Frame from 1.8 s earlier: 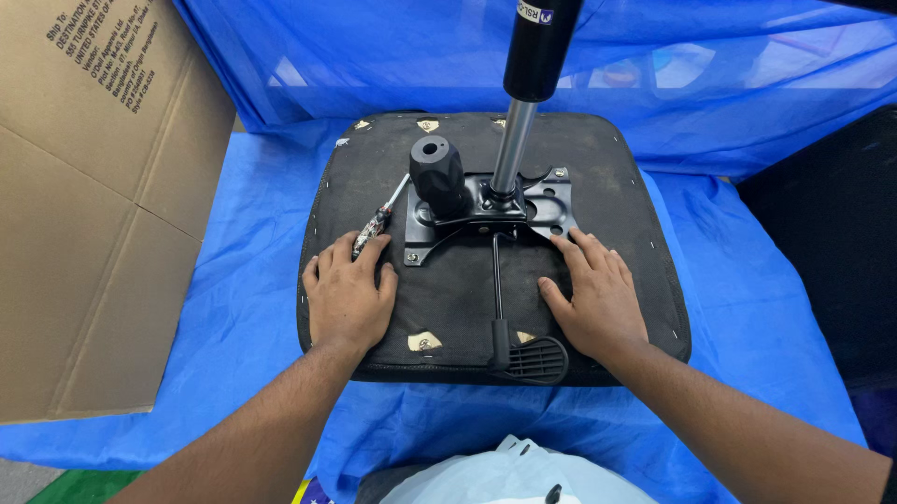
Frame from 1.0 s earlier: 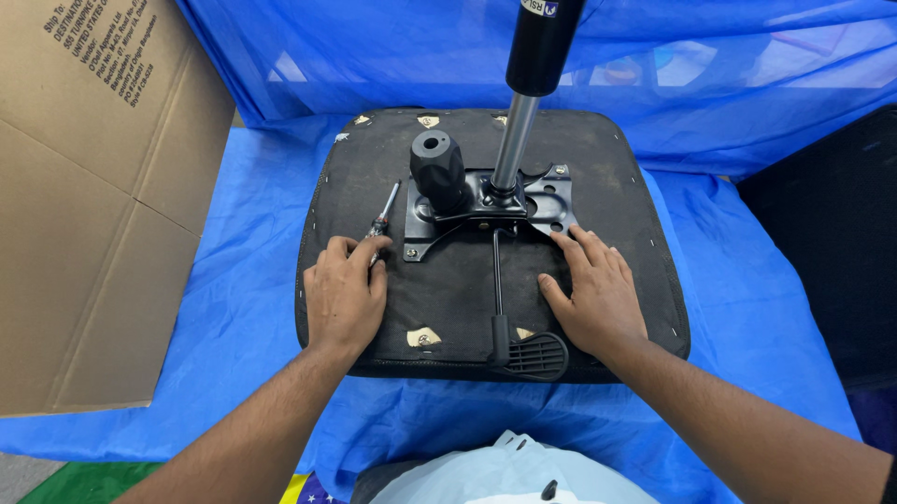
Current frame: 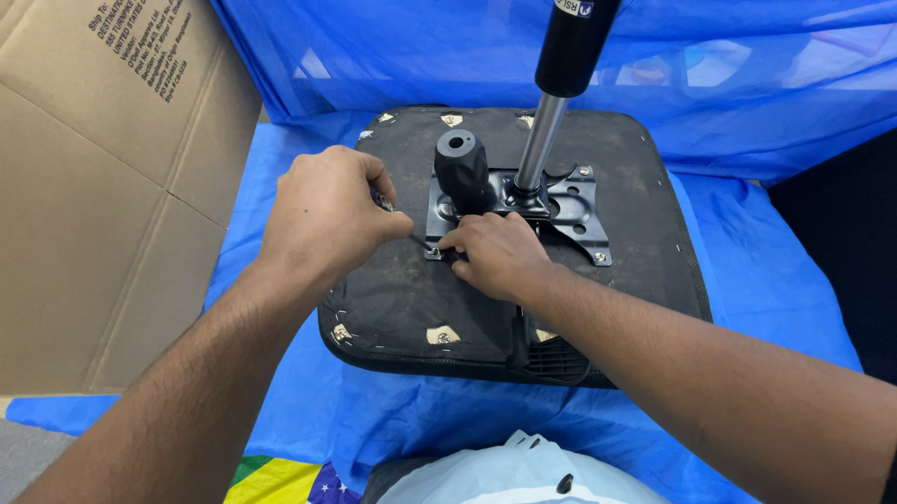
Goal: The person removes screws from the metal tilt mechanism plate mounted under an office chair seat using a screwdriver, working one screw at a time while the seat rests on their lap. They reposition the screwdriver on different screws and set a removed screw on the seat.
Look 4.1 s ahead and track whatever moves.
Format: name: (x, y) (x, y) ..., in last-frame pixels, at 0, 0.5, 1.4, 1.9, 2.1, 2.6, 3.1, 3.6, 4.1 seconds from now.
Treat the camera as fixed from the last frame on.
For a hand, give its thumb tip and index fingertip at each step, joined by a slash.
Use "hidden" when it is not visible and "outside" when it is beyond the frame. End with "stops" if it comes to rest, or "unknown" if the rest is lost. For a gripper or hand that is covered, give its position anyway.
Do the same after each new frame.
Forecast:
screwdriver with patterned handle and silver cap: (385, 207) (391, 201) (406, 215) (399, 281) (398, 276) (414, 284) (419, 268) (421, 254) (438, 298)
left hand: (396, 227)/(381, 205) (401, 223)/(386, 205) (414, 233)/(396, 217) (412, 304)/(389, 289) (412, 302)/(390, 285) (418, 293)/(396, 272) (427, 275)/(410, 278) (444, 254)/(414, 249) (443, 241)/(411, 257)
right hand: (457, 269)/(444, 248) (461, 269)/(440, 253) (458, 280)/(449, 277) (447, 349)/(452, 338) (450, 351)/(453, 340) (448, 350)/(452, 341) stops

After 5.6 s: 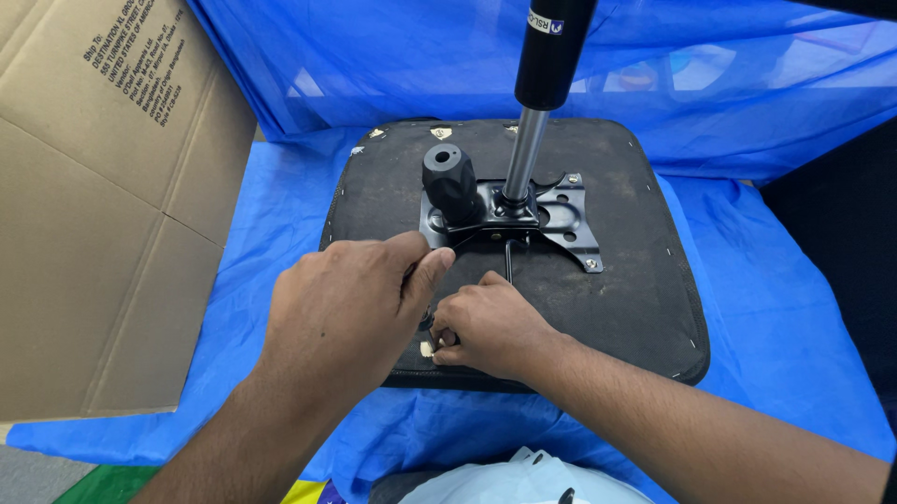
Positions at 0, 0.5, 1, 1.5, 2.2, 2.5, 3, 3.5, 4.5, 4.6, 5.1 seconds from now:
screwdriver with patterned handle and silver cap: (425, 319) (410, 282) (408, 279) (413, 284) (406, 284) (414, 277) (416, 282) (414, 283) (416, 286) (419, 294) (414, 294)
left hand: (434, 267)/(406, 288) (427, 282)/(404, 270) (427, 276)/(411, 263) (427, 284)/(419, 264) (426, 274)/(404, 284) (429, 274)/(413, 277) (433, 282)/(415, 285) (429, 285)/(417, 269) (445, 289)/(420, 277) (447, 307)/(428, 279) (464, 292)/(439, 277)

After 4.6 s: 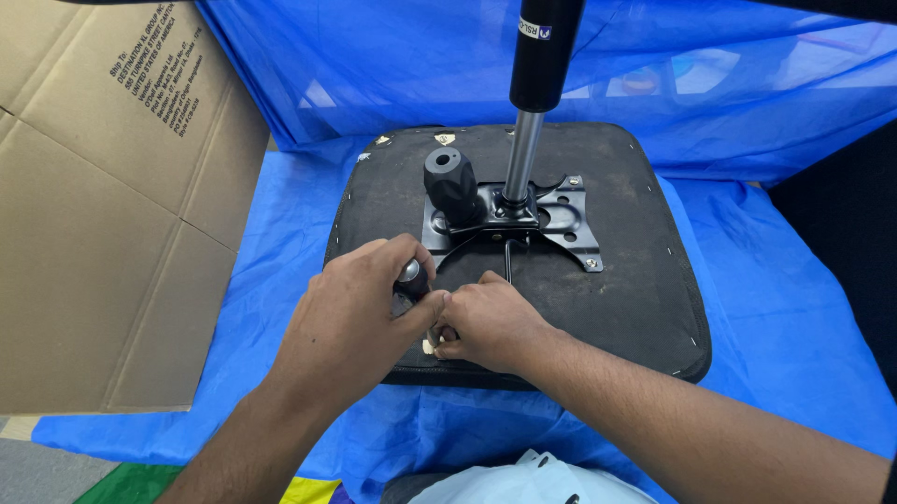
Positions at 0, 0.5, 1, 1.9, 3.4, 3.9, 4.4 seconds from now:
left hand: (442, 301)/(425, 275) (459, 287)/(436, 273) (433, 308)/(420, 287) (450, 314)/(449, 266) (441, 322)/(416, 297) (441, 312)/(426, 284) (429, 314)/(437, 287)

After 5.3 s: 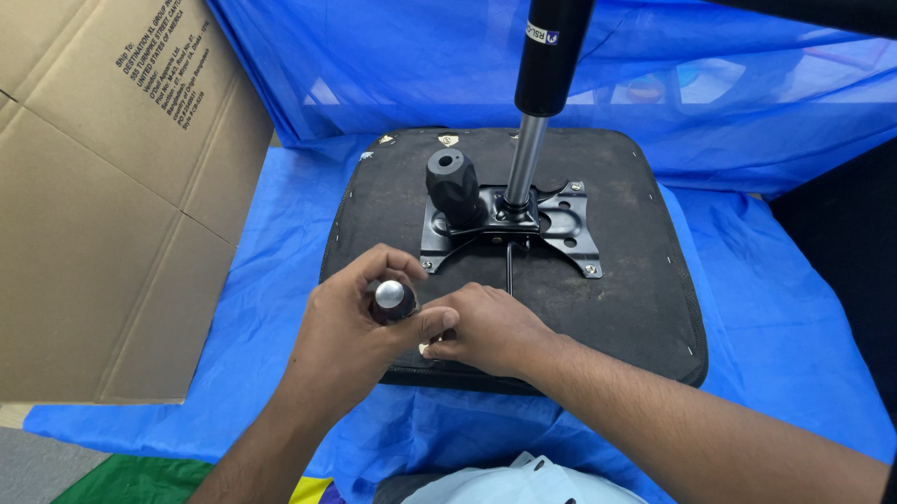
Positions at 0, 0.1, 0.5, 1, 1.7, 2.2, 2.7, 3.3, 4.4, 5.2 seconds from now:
screwdriver with patterned handle and silver cap: (399, 308) (412, 305) (414, 293) (418, 299) (410, 293) (413, 294) (419, 289) (407, 298) (408, 292) (404, 289)
left hand: (451, 315)/(424, 289) (444, 328)/(433, 293) (434, 310)/(429, 290) (434, 314)/(439, 281) (435, 313)/(424, 288) (430, 315)/(423, 293) (429, 307)/(426, 284) (433, 322)/(402, 294) (441, 315)/(426, 273) (401, 309)/(408, 289)
right hand: (428, 356)/(440, 348) (424, 352)/(443, 347) (424, 353)/(419, 336) (429, 347)/(433, 339) (426, 351)/(428, 344) (427, 352)/(429, 345) (430, 348)/(436, 342) (425, 351)/(439, 342) (426, 351)/(436, 344) (423, 346)/(427, 343)

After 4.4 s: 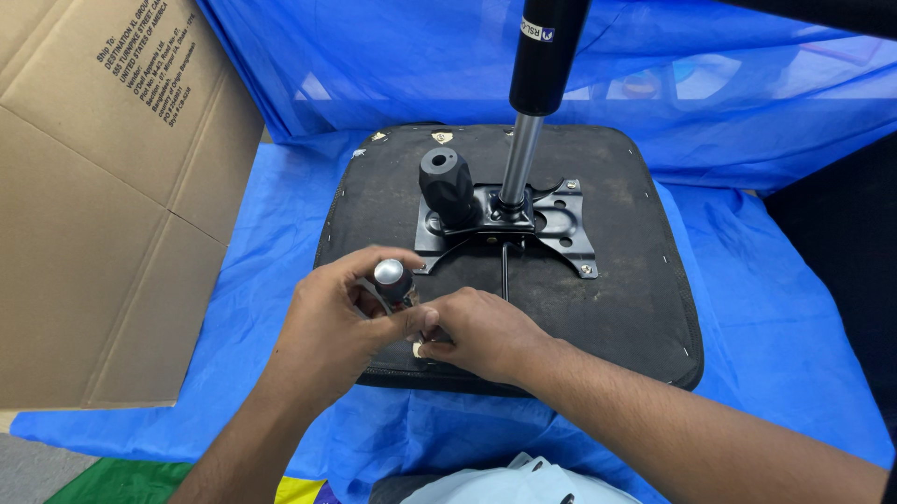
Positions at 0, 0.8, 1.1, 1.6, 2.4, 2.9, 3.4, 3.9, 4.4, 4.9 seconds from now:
screwdriver with patterned handle and silver cap: (402, 297) (398, 294) (401, 298) (404, 295) (386, 303) (385, 291) (402, 287) stops
left hand: (435, 320)/(420, 277) (394, 313)/(402, 292) (425, 317)/(404, 285) (428, 314)/(401, 296) (414, 316)/(381, 307) (383, 279)/(392, 257) (396, 289)/(400, 264) (427, 307)/(405, 296) (407, 291)/(425, 267) (419, 292)/(416, 282)

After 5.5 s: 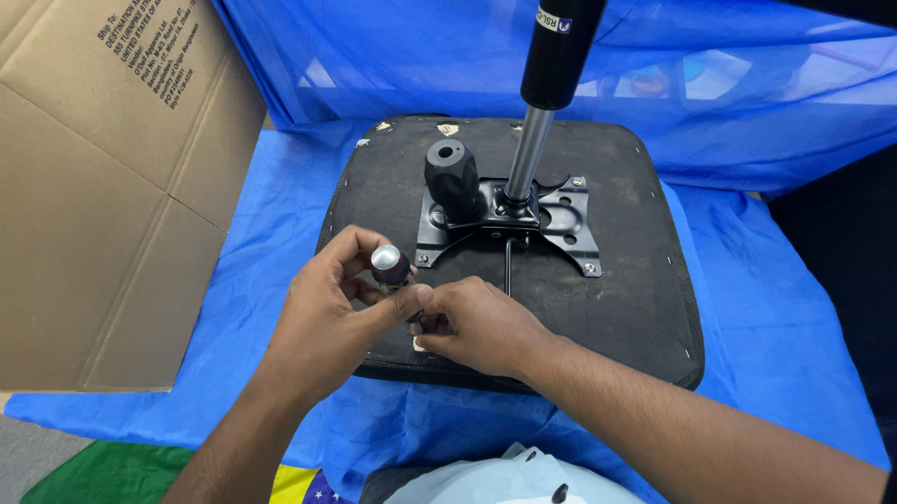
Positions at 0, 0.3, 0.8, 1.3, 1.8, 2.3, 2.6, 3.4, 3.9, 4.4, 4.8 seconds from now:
left hand: (430, 289)/(405, 265) (421, 292)/(420, 274) (408, 286)/(414, 268) (416, 288)/(416, 272) (423, 297)/(419, 254) (422, 305)/(423, 268) (422, 297)/(422, 279) (417, 290)/(426, 265) (430, 302)/(401, 282) (426, 297)/(424, 278) (412, 292)/(427, 262)

